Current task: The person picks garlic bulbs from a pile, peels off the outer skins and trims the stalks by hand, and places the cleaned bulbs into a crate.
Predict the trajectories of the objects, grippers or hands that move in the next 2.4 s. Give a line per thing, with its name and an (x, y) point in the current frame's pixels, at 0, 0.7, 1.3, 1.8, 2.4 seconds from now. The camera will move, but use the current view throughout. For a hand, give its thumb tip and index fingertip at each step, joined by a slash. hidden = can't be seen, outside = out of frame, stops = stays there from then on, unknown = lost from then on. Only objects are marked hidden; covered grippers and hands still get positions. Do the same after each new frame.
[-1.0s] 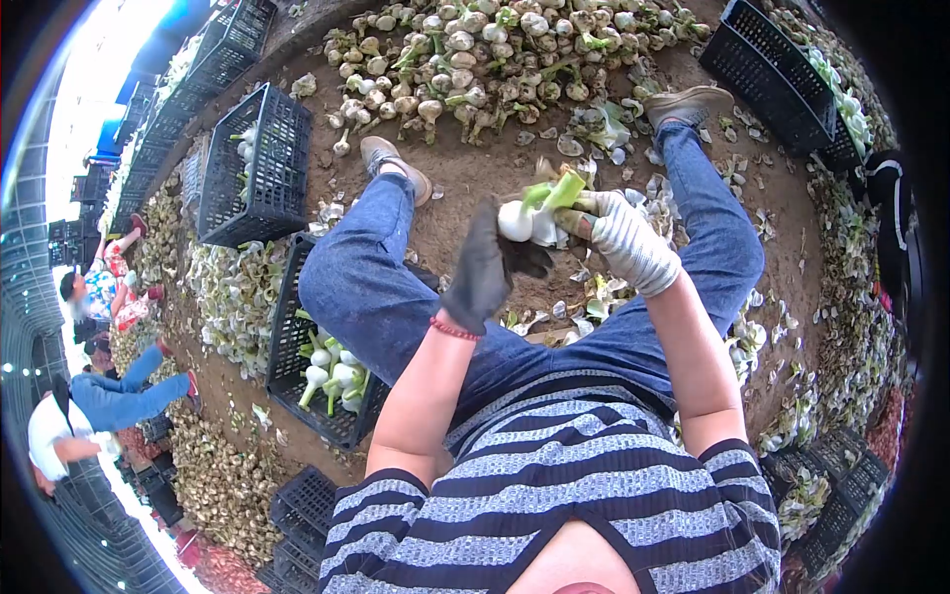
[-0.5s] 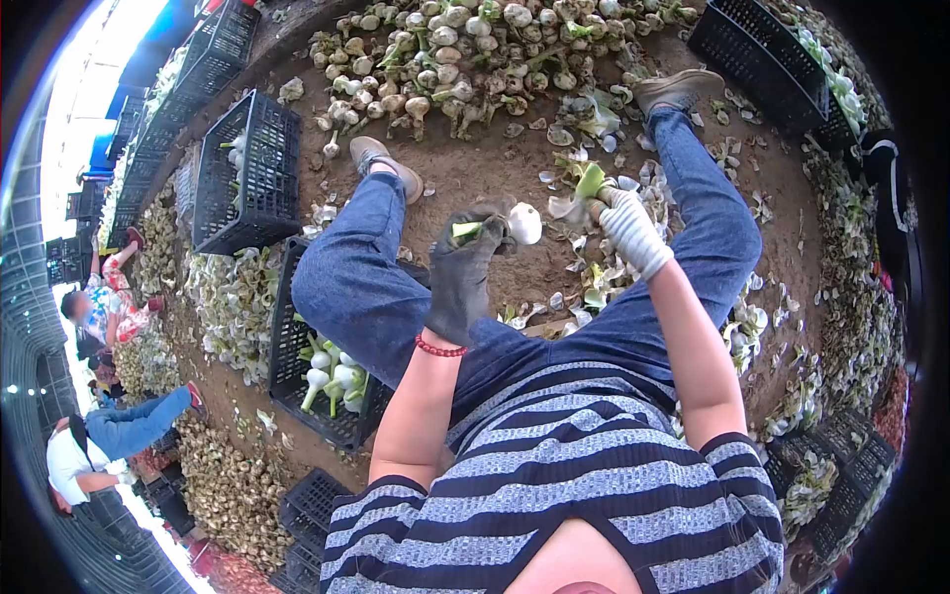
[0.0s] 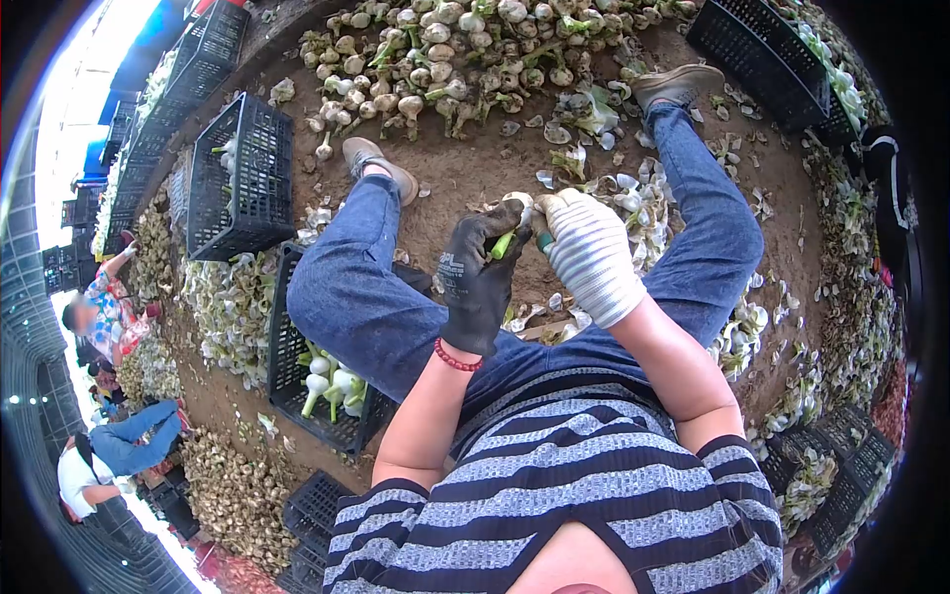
peeled white garlic bulb with green stalk: (517, 209) (490, 203) (476, 188) (491, 240) (484, 270)
brownish garlic bulb with green stalk: hidden hidden (516, 137) (495, 209) (495, 223)
left hand: (522, 235)/(508, 212) (476, 183)/(488, 173) (511, 174)/(476, 151) (526, 226)/(484, 177) (471, 202)/(511, 211)
right hand: (540, 223)/(547, 208) (533, 158)/(526, 155) (534, 100)/(536, 112) (503, 181)/(504, 186) (536, 212)/(527, 216)

